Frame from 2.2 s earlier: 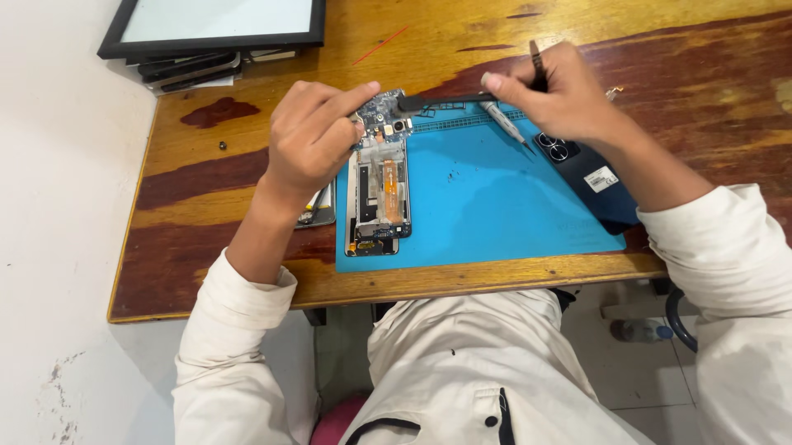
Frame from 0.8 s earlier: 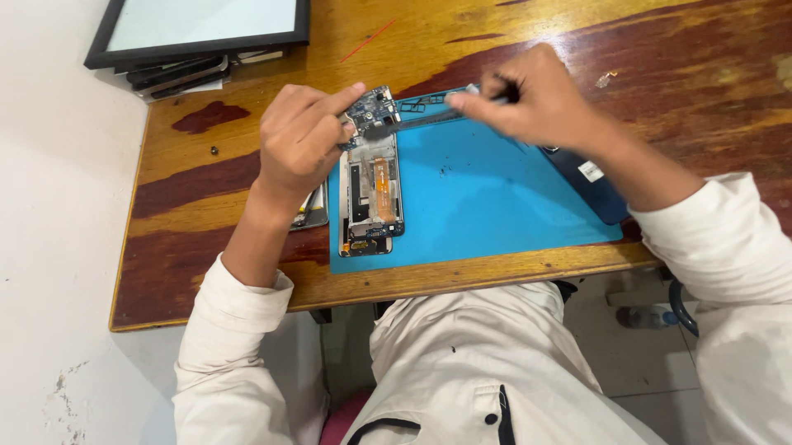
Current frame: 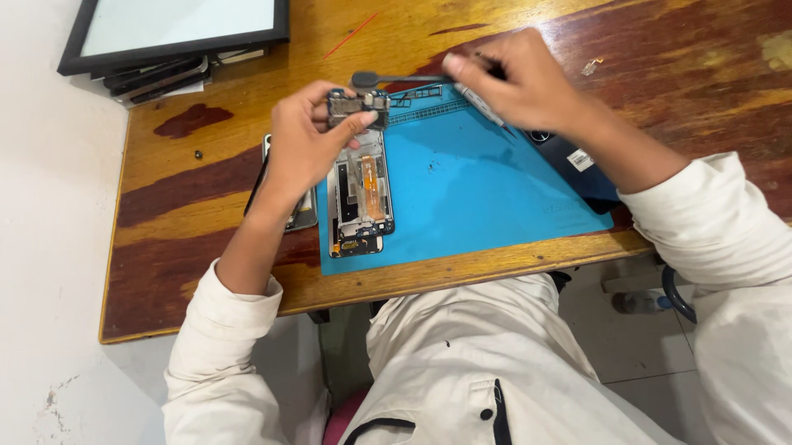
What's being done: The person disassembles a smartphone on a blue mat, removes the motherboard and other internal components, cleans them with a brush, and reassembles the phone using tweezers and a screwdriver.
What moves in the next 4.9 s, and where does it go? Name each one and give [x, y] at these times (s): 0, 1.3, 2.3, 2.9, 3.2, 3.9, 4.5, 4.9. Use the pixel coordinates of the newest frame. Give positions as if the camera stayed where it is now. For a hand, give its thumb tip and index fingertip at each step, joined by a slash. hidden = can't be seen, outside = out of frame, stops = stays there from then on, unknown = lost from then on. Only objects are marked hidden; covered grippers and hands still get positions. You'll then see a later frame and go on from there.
phone motherboard: [358, 108] [536, 103] hidden hidden hidden hidden hidden hidden
black cleaning brush: [423, 79] [689, 53] [701, 81] [701, 67] [696, 73] [647, 92] [629, 81] [622, 77]
metal tweezers: [485, 64] [754, 20] [731, 68] [769, 29] [746, 41] [692, 69] [686, 40] [675, 37]
phone midframe with orange flex cable: [364, 177] [364, 177] [621, 154] [623, 151] [622, 152] [609, 157] [586, 159] [584, 148]
left hand: [383, 107]/[372, 90] [579, 62]/[556, 61] [654, 140]/[623, 73] [646, 149]/[619, 80] [643, 147]/[616, 79] [633, 153]/[597, 75] [611, 154]/[573, 71] [607, 141]/[573, 61]
right hand: [432, 62]/[483, 95] [707, 43]/[765, 60] [697, 85]/[729, 89] [729, 61]/[756, 63] [712, 69]/[760, 74] [678, 91]/[692, 105] [653, 82]/[666, 86] [638, 70]/[671, 87]

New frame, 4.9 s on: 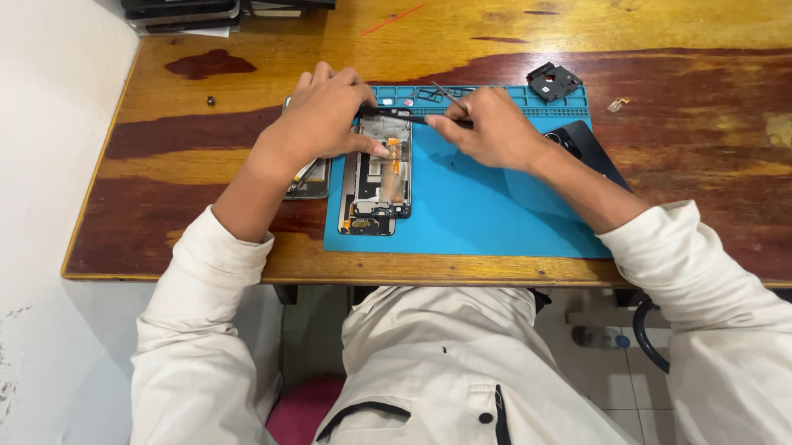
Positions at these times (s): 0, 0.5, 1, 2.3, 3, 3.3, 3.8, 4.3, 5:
black cleaning brush: [416, 119] [416, 101] [433, 95] [440, 107] [428, 119] [453, 109] [445, 114] [428, 120] [430, 104]
metal tweezers: [452, 99] [450, 75] [469, 62] [479, 82] [462, 105] [495, 87] [481, 92] [456, 104] [462, 94]
left hand: [396, 163]/[386, 97] [393, 153]/[374, 86] [396, 154]/[377, 94] [409, 159]/[395, 94] [400, 169]/[390, 93] stops
right hand: [422, 115]/[453, 135] [423, 98]/[455, 116] [435, 92]/[464, 112] [452, 107]/[484, 124] [434, 116]/[466, 127] [455, 108]/[492, 121] [450, 118]/[479, 123] [430, 121]/[451, 109] [429, 110]/[457, 104]

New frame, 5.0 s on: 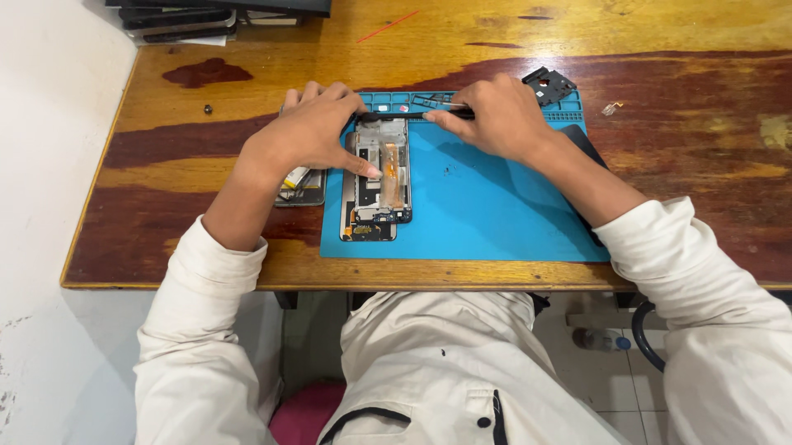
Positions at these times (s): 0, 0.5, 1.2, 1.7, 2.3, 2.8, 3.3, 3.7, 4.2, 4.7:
black cleaning brush: [417, 116] [431, 126] [474, 104] [476, 118] [482, 121] [490, 120] stops
metal tweezers: [452, 105] [478, 101] [501, 93] [506, 108] [517, 112] [528, 86] [433, 161] [441, 190] stops
phone midframe with orange flex cable: [382, 169] [381, 169] [387, 172] [390, 177] [395, 136] [412, 134] [316, 83] [330, 85] [333, 88] [341, 97]
left hand: [387, 188]/[373, 107] [393, 181]/[375, 105] [431, 169]/[402, 115] [429, 183]/[392, 116] [421, 99]/[400, 69] [423, 100]/[464, 85] [201, 17]/[343, 2] [222, 18]/[364, 9] [230, 23]/[368, 16] [254, 39]/[367, 38]
right hand: [417, 122]/[447, 115] [444, 122]/[485, 131] [474, 93]/[524, 109] [471, 114]/[513, 123] [478, 119]/[523, 115] [509, 81]/[533, 87] [433, 166]/[424, 157] [421, 202]/[408, 177] stops

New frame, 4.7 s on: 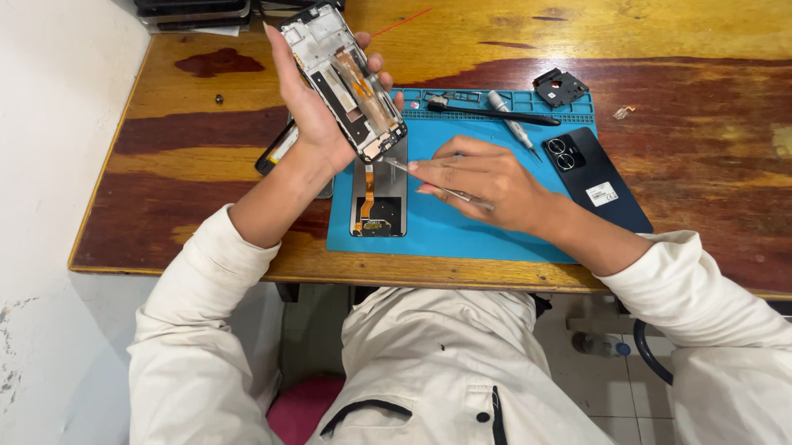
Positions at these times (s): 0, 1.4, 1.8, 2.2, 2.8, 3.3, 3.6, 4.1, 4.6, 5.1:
black cleaning brush: [494, 114] [494, 114] [494, 114] [494, 114] [494, 114] [494, 114] [485, 115] [471, 87] [496, 111] [466, 150]
metal tweezers: [441, 184] [431, 186] [436, 189] [432, 194] [446, 187] [453, 162] [498, 111] [498, 117] [499, 124] [500, 132]
phone midframe with orange flex cable: [343, 83] [351, 84] [380, 106] [378, 107] [372, 99] [333, 79] [335, 81] [362, 88] [372, 90] [377, 96]
small silver phone component: [377, 147] [377, 147] [377, 147] [401, 177] [417, 167] [428, 160] [435, 156] stops
left hand: [255, 20]/[372, 23] [266, 25]/[381, 31] [308, 38]/[416, 59] [307, 35]/[416, 63] [297, 27]/[411, 54] [238, 5]/[361, 16] outside/[369, 10] [284, 2]/[420, 19] outside/[439, 29] [299, 16]/[435, 35]
right hand: [424, 197]/[410, 167] [419, 184]/[415, 168] [419, 188]/[410, 163] [416, 193]/[409, 170] [430, 168]/[433, 158] [430, 155]/[435, 144] [477, 123]/[486, 98] [485, 97]/[491, 94] [477, 116]/[486, 108] [480, 151]/[506, 134]

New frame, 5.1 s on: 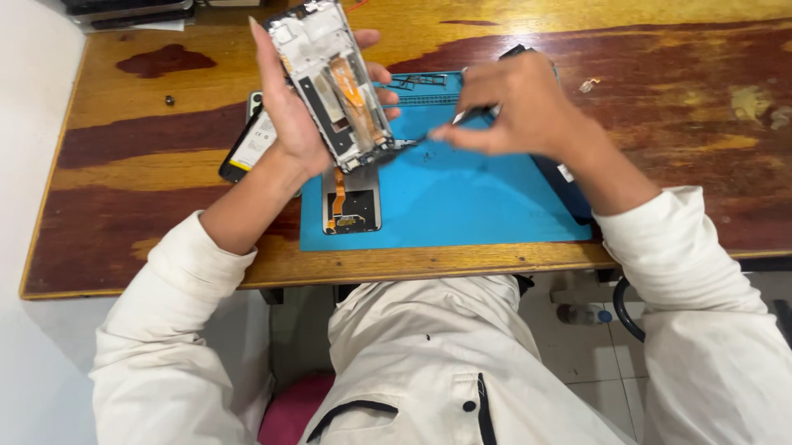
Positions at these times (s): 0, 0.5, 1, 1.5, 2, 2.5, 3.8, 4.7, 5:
black cleaning brush: [431, 135] [410, 138] [407, 143] [395, 161] [395, 156] [391, 149] [402, 136] [474, 82] [480, 81]
metal tweezers: [463, 114] [442, 122] [440, 128] [425, 149] [425, 146] [419, 146] [439, 136] [495, 61] [487, 45]
phone midframe with orange flex cable: [330, 85] [311, 81] [317, 85] [314, 82] [308, 81] [306, 81] [291, 74] [323, 86] [348, 100]
left hand: [233, 2]/[385, 15] [201, 25]/[348, 41] [207, 22]/[352, 35] [205, 24]/[349, 35] [201, 27]/[342, 38] [198, 30]/[337, 29] [169, 15]/[314, 17] [222, 4]/[371, 32] [267, 21]/[399, 49]
right hand: [444, 135]/[470, 115] [426, 148]/[452, 128] [427, 149]/[457, 130] [407, 173]/[439, 155] [408, 166]/[443, 150] [404, 161]/[444, 142] [414, 145]/[444, 129] [482, 69]/[492, 55] [491, 47]/[496, 46]

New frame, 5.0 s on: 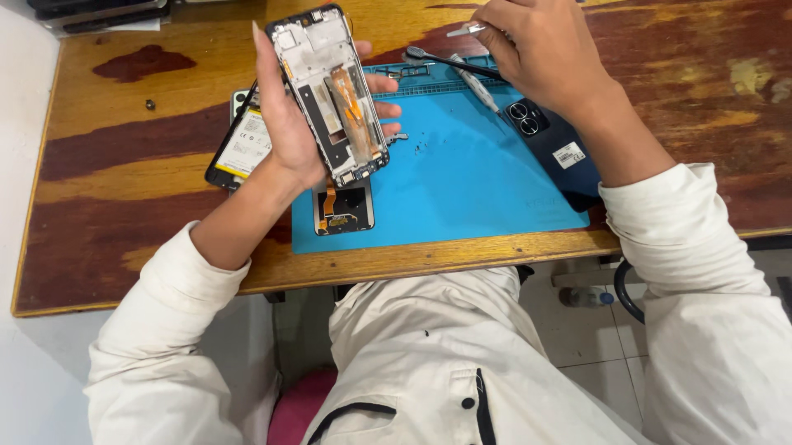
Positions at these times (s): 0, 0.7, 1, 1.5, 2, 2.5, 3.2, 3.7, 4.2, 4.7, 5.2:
black cleaning brush: [468, 67] [517, 86] [470, 52] stops
metal tweezers: [473, 28] [499, 48] [510, 11] [403, 173] [405, 200] [403, 195] [404, 183] [418, 142] [425, 139] [430, 122] [433, 116]
phone midframe with orange flex cable: [328, 95] [360, 111] [355, 103] [350, 103] [349, 98] [334, 94] [311, 79] [279, 56] [257, 44] [273, 51] [325, 94]
small dark metal piece: hidden hidden hidden hidden hidden hidden [348, 150] [369, 114] [383, 109] [377, 98] hidden
left hand: [234, 16]/[378, 38] [293, 40]/[408, 56] [283, 36]/[397, 54] [275, 35]/[386, 57] [270, 31]/[382, 52] [248, 27]/[362, 39] [219, 22]/[329, 22] outside outside outside outside/[388, 61]
right hand: [477, 30]/[483, 28] [501, 55]/[524, 48] [480, 32]/[465, 47] [392, 188]/[393, 174] [391, 213]/[381, 200] [390, 208]/[376, 188] [382, 195]/[373, 170] [400, 157]/[395, 133] [449, 155]/[405, 149] [418, 130]/[389, 115] [423, 128]/[398, 116]

